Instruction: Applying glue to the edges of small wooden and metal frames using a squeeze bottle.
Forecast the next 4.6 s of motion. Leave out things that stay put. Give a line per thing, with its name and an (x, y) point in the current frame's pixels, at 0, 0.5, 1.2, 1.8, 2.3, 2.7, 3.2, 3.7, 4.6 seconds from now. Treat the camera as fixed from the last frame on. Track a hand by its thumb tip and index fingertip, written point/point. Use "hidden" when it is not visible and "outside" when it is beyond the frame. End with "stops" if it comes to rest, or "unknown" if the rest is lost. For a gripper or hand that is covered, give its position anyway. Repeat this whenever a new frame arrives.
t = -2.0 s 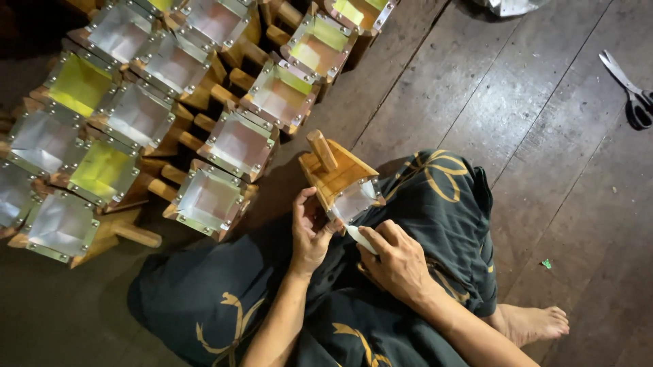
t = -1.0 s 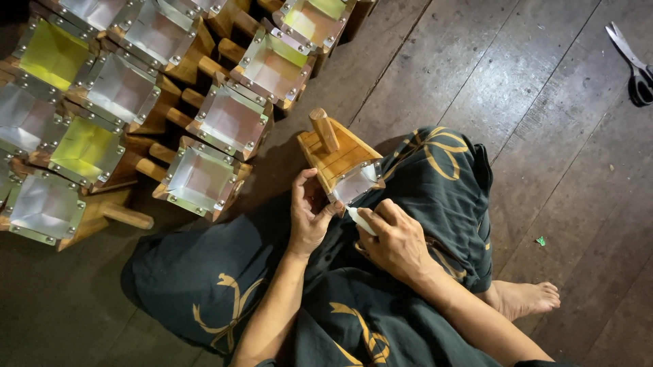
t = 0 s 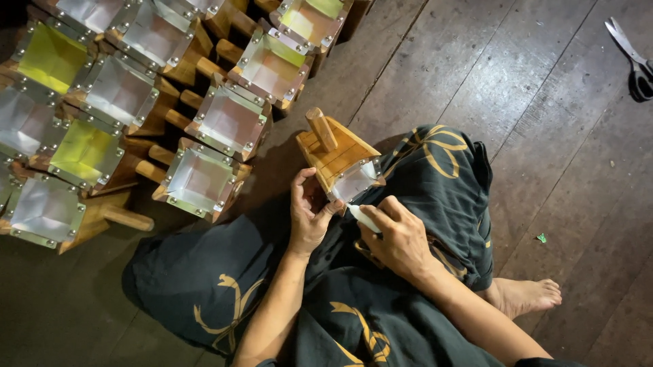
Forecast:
wooden mug-shaped frame with metal rim: (341, 162) (340, 160) (336, 164) (338, 165) (340, 163) (341, 163) (339, 162) (329, 195) (320, 218)
small white glue squeeze bottle: (364, 218) (369, 212) (399, 199) (394, 198) (391, 198) (394, 198) (403, 193) (388, 171) (361, 177)
left hand: (346, 201)/(316, 172) (346, 200)/(316, 169) (340, 200)/(307, 169) (342, 202)/(312, 172) (346, 205)/(318, 175) (346, 205)/(317, 174) (342, 200)/(313, 170) (305, 183)/(303, 159) (315, 174)/(316, 187)
right hand: (363, 223)/(362, 209) (368, 216)/(367, 202) (395, 202)/(395, 189) (389, 200)/(390, 189) (387, 203)/(388, 192) (389, 200)/(390, 190) (398, 195)/(400, 181) (392, 173)/(391, 159) (351, 179)/(347, 178)

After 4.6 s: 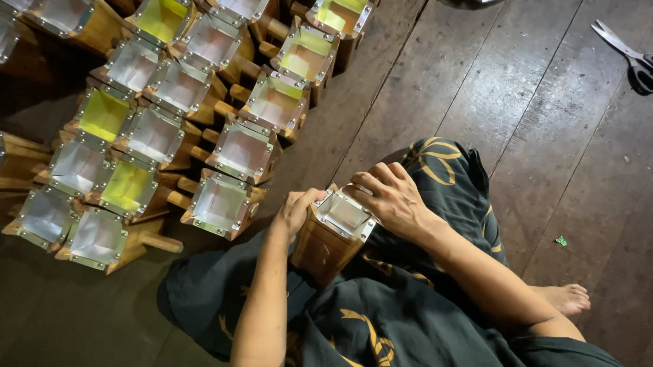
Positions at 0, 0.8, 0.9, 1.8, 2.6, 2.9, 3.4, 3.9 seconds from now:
wooden mug-shaped frame with metal rim: (333, 232) (332, 232) (332, 232) (325, 231) (321, 234) (317, 235) (317, 236) (332, 202)
small white glue squeeze bottle: (362, 190) hidden hidden hidden hidden hidden hidden (391, 185)
left hand: (324, 192)/(327, 204) (327, 191)/(330, 205) (326, 192)/(329, 205) (314, 196)/(322, 202) (314, 198)/(322, 207) (313, 198)/(321, 205) (311, 199)/(320, 203) (311, 186)/(313, 172)
right hand: (353, 191)/(350, 192) (349, 193)/(350, 194) (349, 192)/(350, 193) (343, 191)/(342, 194) (325, 207)/(327, 208) (318, 213)/(316, 213) (317, 216)/(318, 212) (392, 189)/(391, 176)

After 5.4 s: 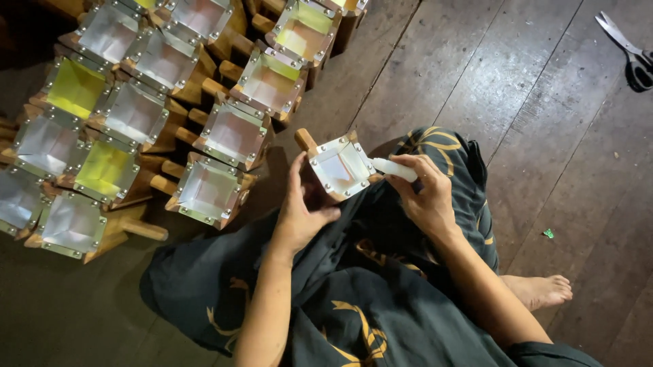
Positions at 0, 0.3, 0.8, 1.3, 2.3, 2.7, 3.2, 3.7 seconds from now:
wooden mug-shaped frame with metal rim: (338, 171) (339, 179) (328, 194) (331, 195) (335, 193) (334, 197) (334, 197) (333, 210)
small white glue squeeze bottle: (394, 169) (396, 158) (367, 170) (359, 171) (365, 175) (365, 177) (365, 180) (383, 130)
left hand: (345, 212)/(306, 149) (333, 189)/(313, 157) (331, 210)/(303, 163) (332, 212)/(305, 166) (348, 226)/(323, 167) (350, 229)/(327, 170) (349, 230)/(326, 173) (326, 224)/(302, 185)
right hand: (386, 174)/(392, 156) (396, 161)/(396, 147) (371, 173)/(371, 165) (364, 171)/(361, 169) (373, 176)/(371, 176) (371, 175)/(372, 181) (370, 179)/(371, 182) (379, 142)/(383, 124)

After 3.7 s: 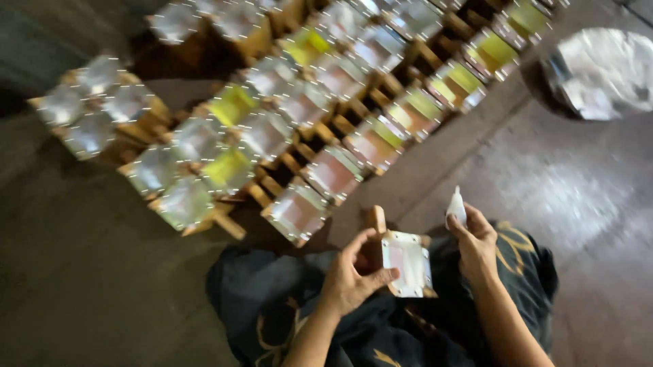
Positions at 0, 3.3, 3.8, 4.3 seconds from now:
wooden mug-shaped frame with metal rim: (404, 263) (155, 64) (143, 56) (148, 64)
left hand: (397, 273)/(379, 233) (162, 75)/(149, 65) (166, 78)/(152, 72) (202, 63)/(183, 32)

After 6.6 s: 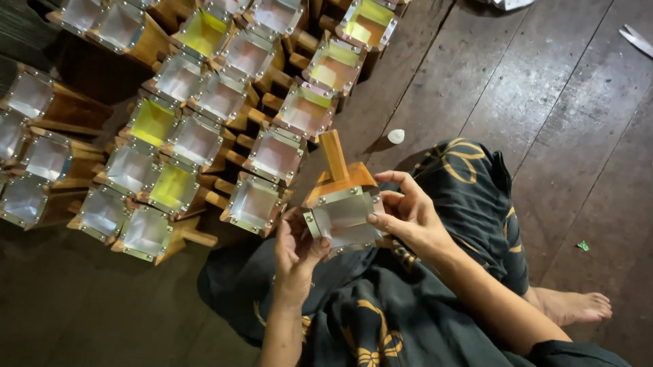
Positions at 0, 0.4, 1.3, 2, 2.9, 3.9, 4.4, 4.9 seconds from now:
small white glue squeeze bottle: (395, 137) (395, 137) (398, 141) (411, 211) (385, 227) (395, 220) (383, 232) (383, 229)
wooden mug-shaped frame with metal rim: (344, 209) (344, 220) (358, 190) (363, 174) (359, 178) stops
left hand: (324, 239)/(307, 211) (334, 247)/(307, 217) (358, 214)/(328, 199) (369, 207)/(342, 196) (368, 213)/(342, 206) (367, 214)/(340, 209) (367, 218)/(342, 214) (368, 218)/(344, 214)
right hand: (371, 218)/(378, 181) (370, 227)/(380, 190) (390, 150)/(408, 126) (405, 222)/(413, 204) (388, 229)/(383, 218) (395, 224)/(393, 210) (382, 234)/(380, 224) (384, 231)/(380, 221)

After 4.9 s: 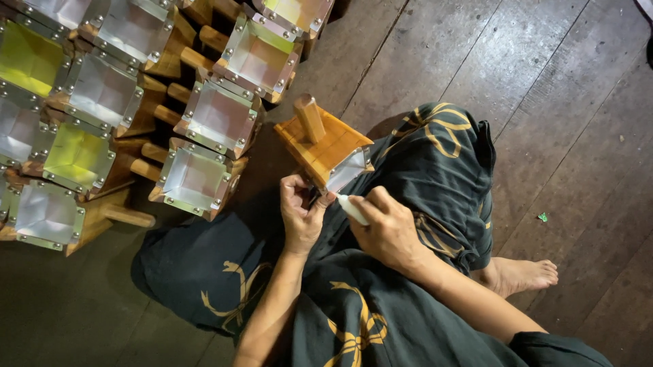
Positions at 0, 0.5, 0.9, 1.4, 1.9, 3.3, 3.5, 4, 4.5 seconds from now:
small white glue squeeze bottle: (353, 209) (389, 189) (385, 187) (382, 188) (385, 186) (369, 206) (361, 209) (356, 207) (355, 208)
left hand: (336, 194)/(308, 188) (329, 197)/(302, 193) (331, 199)/(304, 198) (332, 199)/(305, 198) (332, 200)/(304, 200) (330, 199)/(305, 201) (325, 203)/(302, 206) stops
right hand: (353, 211)/(350, 200) (383, 191)/(386, 178) (382, 189)/(383, 177) (379, 188)/(380, 179) (382, 185)/(383, 177) (368, 208)/(367, 195) (361, 211)/(358, 201) (356, 208)/(353, 201) (354, 207)/(350, 200)

